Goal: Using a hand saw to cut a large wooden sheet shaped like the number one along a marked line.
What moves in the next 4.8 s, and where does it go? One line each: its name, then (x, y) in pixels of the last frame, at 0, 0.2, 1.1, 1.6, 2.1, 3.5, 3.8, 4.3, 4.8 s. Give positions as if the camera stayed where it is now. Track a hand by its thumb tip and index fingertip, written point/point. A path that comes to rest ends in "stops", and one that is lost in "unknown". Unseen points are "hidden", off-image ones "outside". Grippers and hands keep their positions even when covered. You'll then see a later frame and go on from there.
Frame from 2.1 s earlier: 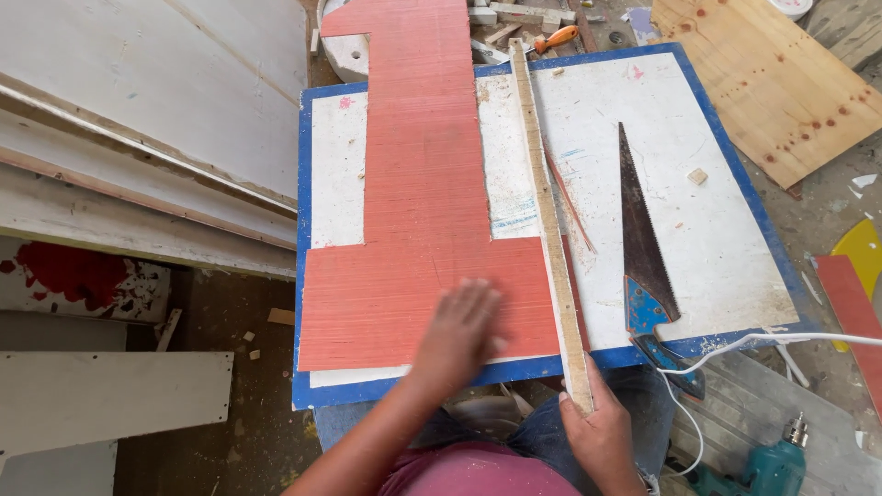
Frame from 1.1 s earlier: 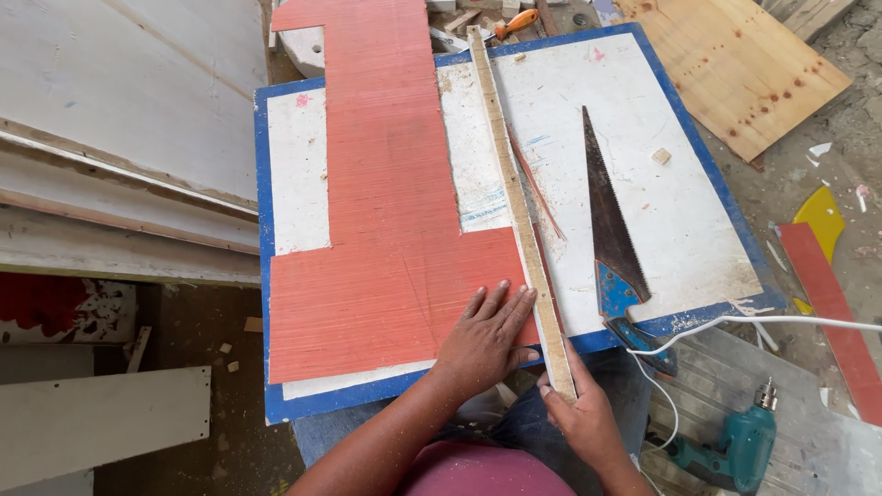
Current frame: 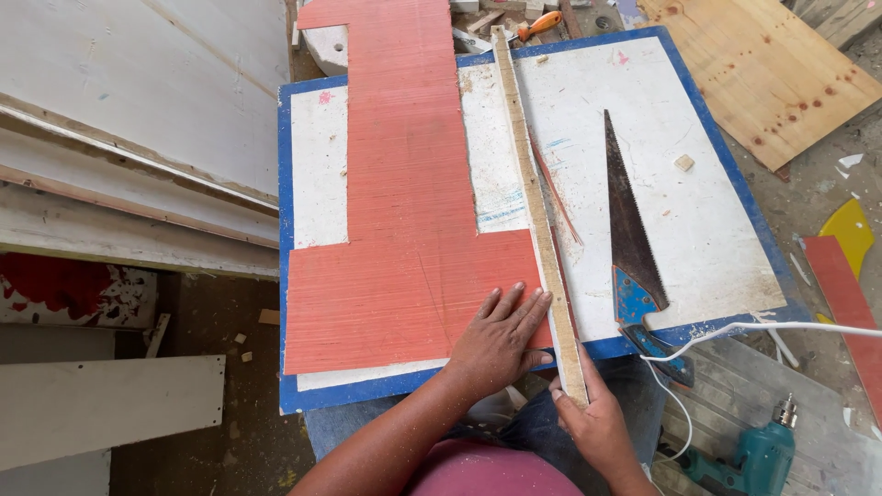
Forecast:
long wooden strip: (536, 211) (537, 211) (538, 210) (539, 211) (539, 204) stops
left hand: (551, 361)/(547, 297) (553, 361)/(548, 297) (553, 361)/(549, 296) (554, 361)/(549, 297) (549, 253)/(547, 212) (553, 254)/(542, 205) (553, 254)/(541, 206) (553, 253)/(542, 206) (608, 318)/(613, 276)
right hand: (557, 391)/(572, 339) (558, 391)/(573, 340) (559, 391)/(573, 339) (561, 393)/(575, 341) (559, 391)/(576, 342) (558, 392)/(576, 342) (560, 393)/(576, 342) (563, 393)/(579, 344) (564, 401)/(564, 375)

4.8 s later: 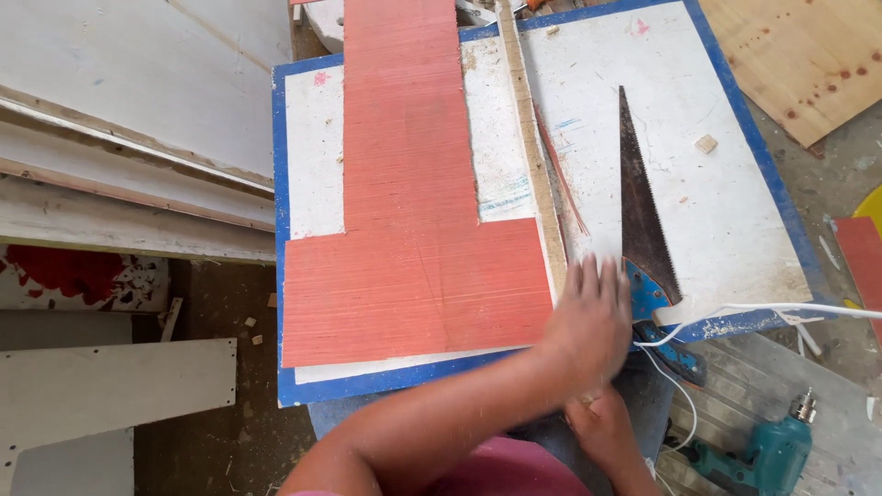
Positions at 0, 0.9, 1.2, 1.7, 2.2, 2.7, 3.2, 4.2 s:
long wooden strip: (540, 186) (542, 184) (543, 187) (541, 183) (540, 166) (540, 175) (542, 184) (543, 188)
left hand: (613, 314)/(620, 269) (586, 330)/(583, 281) (590, 310)/(578, 257) (526, 224)/(553, 207) (522, 202)/(530, 207) (539, 228)/(548, 228) (562, 291)/(547, 214) (552, 240)/(550, 231)
right hand: (565, 396)/(566, 370) (561, 390)/(577, 341) (561, 386)/(581, 336) (561, 385)/(581, 338) (561, 386)/(582, 337) (562, 386)/(582, 336) (559, 387)/(585, 339) (647, 343)/(688, 306)

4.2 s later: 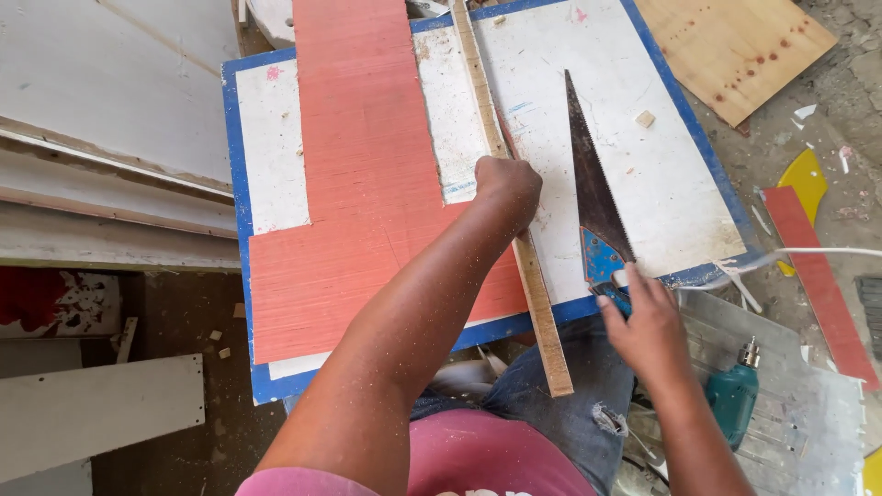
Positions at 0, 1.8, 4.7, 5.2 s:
long wooden strip: (502, 163) (515, 173) stops
hand saw with blue handle: (599, 218) (571, 401) (549, 362) (553, 381)
left hand: (514, 212)/(511, 204) (536, 246)/(517, 199) (526, 229)/(517, 199) (520, 201)/(522, 189)
right hand: (608, 298)/(641, 261) outside/(610, 451) (565, 479)/(573, 410) unknown

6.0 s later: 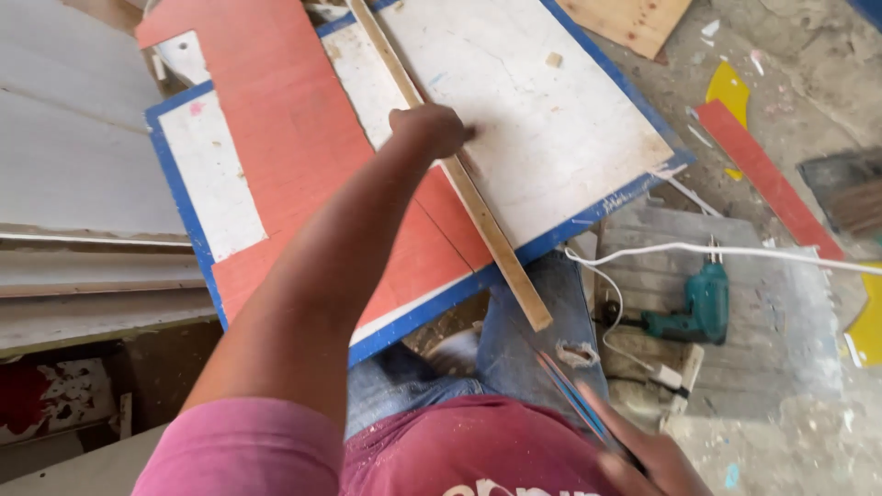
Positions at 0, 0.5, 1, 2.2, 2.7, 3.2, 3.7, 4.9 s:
red wooden number one cutout: (306, 154) (306, 154) (306, 154) (306, 154) (303, 167) (285, 155) (261, 128) (286, 175)
long wooden strip: (441, 149) (433, 145) (433, 145) (483, 84) (485, 94) (485, 94) (485, 94) (476, 72)
hand saw with blue handle: (531, 344) (504, 108) (494, 98) (487, 93) stops
left hand: (478, 130)/(442, 139) (310, 272)/(282, 243) (206, 387)/(173, 384) (168, 309)/(194, 308) (180, 286)/(200, 298) (135, 291)/(197, 285) (105, 335)/(178, 298) (207, 294)/(209, 300)
right hand: (592, 452)/(583, 381) (506, 198)/(525, 156) (498, 197)/(505, 166) (522, 201)/(522, 170) (476, 186)/(471, 187) (491, 172)/(470, 172) (493, 136)/(457, 148) (500, 185)/(502, 157)

